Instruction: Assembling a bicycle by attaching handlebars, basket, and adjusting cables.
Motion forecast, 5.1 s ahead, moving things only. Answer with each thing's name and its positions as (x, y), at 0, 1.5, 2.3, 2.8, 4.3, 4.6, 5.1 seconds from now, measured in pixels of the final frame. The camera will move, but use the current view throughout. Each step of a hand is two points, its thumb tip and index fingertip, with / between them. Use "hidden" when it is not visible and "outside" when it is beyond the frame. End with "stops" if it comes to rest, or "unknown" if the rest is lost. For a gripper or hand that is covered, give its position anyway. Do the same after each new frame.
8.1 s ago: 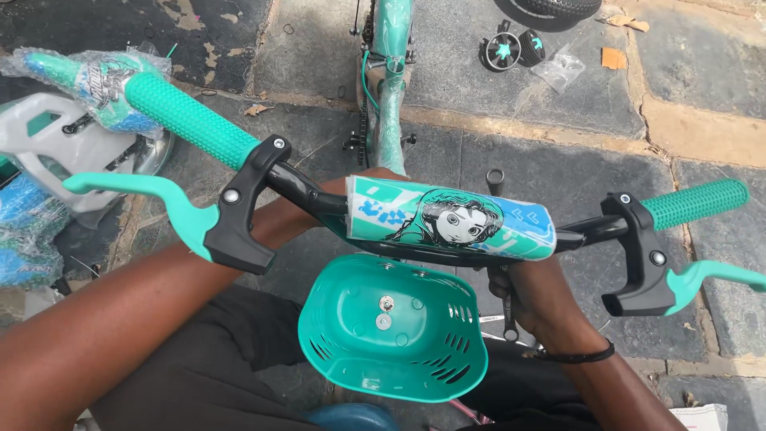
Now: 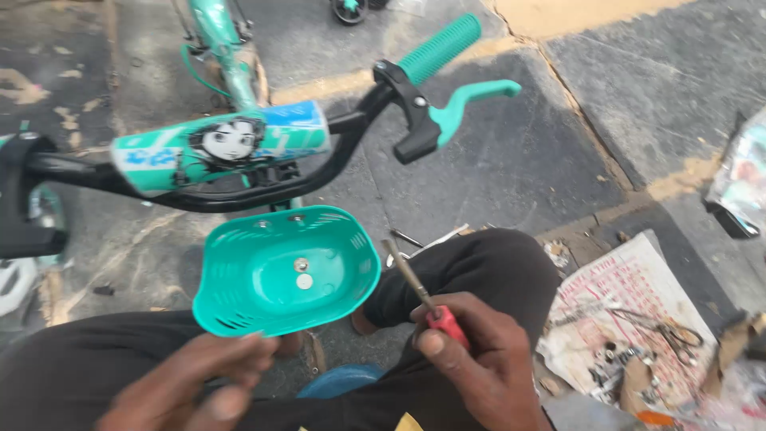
red-handled screwdriver: (431, 305) (334, 317) (351, 316) (518, 158) (385, 129) (358, 146) (347, 142)
right hand: (438, 335)/(432, 314) (353, 326)/(340, 296) (374, 312)/(389, 271) (532, 146)/(562, 123) (371, 125)/(379, 120) (369, 130)/(380, 118) (363, 122)/(356, 131)

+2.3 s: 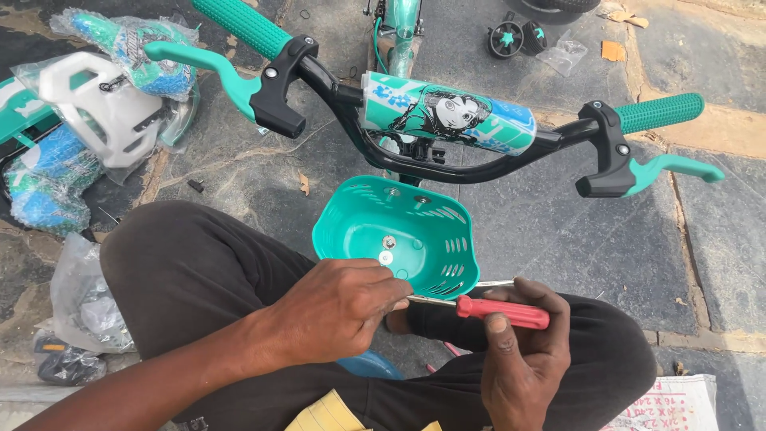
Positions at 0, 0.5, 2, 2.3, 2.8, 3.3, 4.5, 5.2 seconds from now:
red-handled screwdriver: (473, 308) (677, 232) (534, 149) (504, 155) (494, 147) (490, 153) (488, 156) (500, 152)
left hand: (391, 306)/(400, 298) (338, 184)/(332, 151) (408, 161)/(439, 119) (388, 164)/(406, 116) (397, 155)/(416, 112) (386, 147)/(412, 106) (387, 152)/(388, 138) (399, 149)/(392, 145)
right hand: (493, 314)/(518, 283) (707, 228)/(743, 218) (526, 141)/(529, 139) (525, 145)/(537, 138) (519, 134)/(506, 140) (509, 144)/(505, 144) (514, 155)/(516, 139) (520, 139)/(526, 127)

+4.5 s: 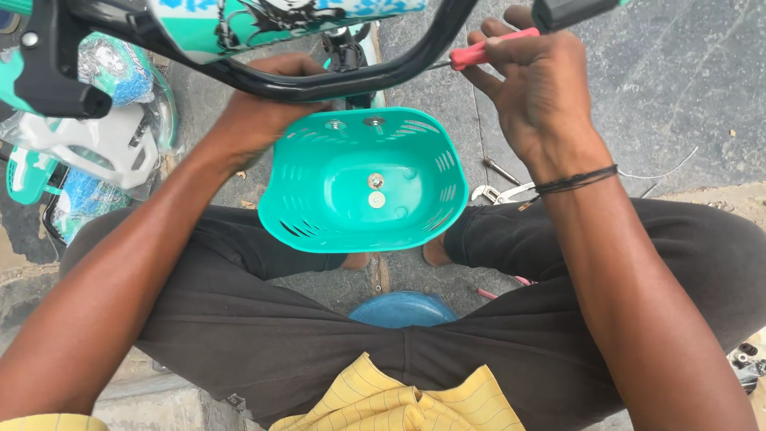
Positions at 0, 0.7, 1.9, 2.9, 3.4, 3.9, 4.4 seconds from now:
teal children's bicycle with basket: (347, 60) (343, 45) (334, 43) (334, 42) (337, 44) (339, 48) (339, 51)
red-handled screwdriver: (469, 55) (481, 44) (480, 43) (479, 45) (473, 43) (474, 54) (474, 60)
left hand: (332, 102)/(329, 83) (345, 93)/(334, 90) (342, 96)/(334, 95) (344, 93)/(335, 92) stops
right hand: (501, 40)/(506, 12) (498, 12)/outside (487, 13)/outside (487, 11)/outside (484, 21)/outside (483, 19)/outside (487, 23)/(506, 7)

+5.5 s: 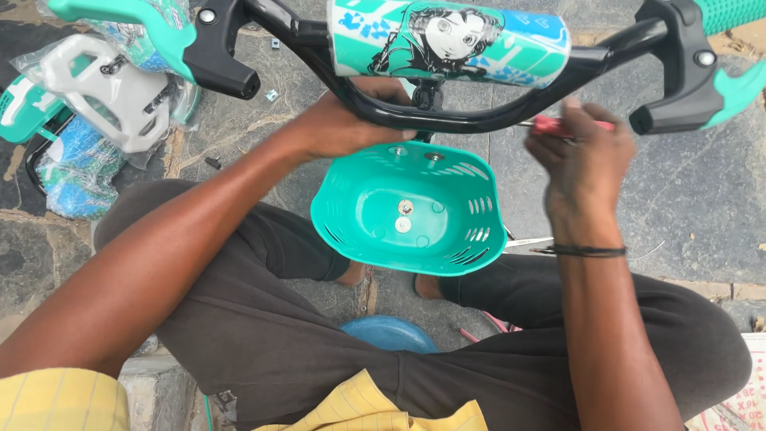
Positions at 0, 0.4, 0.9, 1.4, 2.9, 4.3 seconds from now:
teal children's bicycle with basket: (425, 90) (424, 111) (425, 116) (421, 106) (425, 156) (431, 157)
red-handled screwdriver: (551, 125) (747, 144) (735, 159) hidden hidden hidden
left hand: (409, 134)/(404, 113) (399, 181)/(405, 122) (400, 160)/(396, 112) (402, 137)/(383, 118) (387, 153)/(406, 105) (418, 164)/(419, 129)
right hand: (582, 103)/(590, 102) outside outside/(756, 164) (566, 193)/(571, 181) (529, 143)/(579, 56) (531, 143)/(588, 62)

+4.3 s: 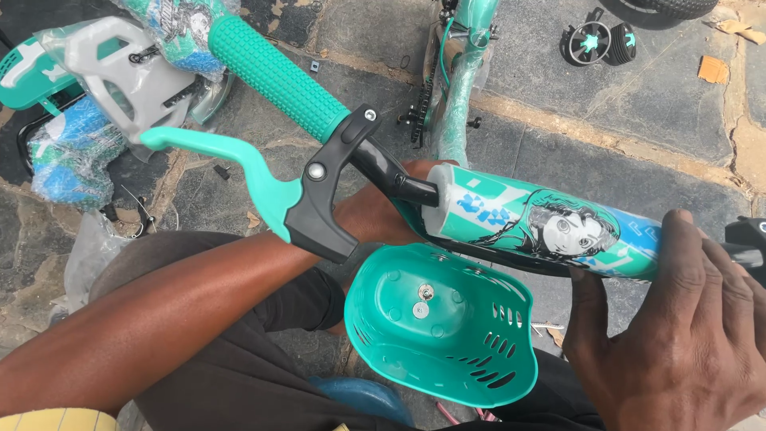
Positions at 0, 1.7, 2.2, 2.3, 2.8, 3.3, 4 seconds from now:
teal children's bicycle with basket: (461, 221) (502, 232) (509, 255) (510, 260) (519, 290) (499, 302) (471, 253)
silver pliers: (535, 337) (535, 337) (535, 337) (561, 383) hidden hidden hidden
left hand: (455, 237)/(464, 203) (151, 50)/(178, 80) unknown
right hand: (591, 269)/(686, 225) (640, 356)/(659, 346) (463, 332)/(472, 321) (471, 352)/(478, 336) outside (588, 424)/(541, 348) (610, 351)/(574, 321)

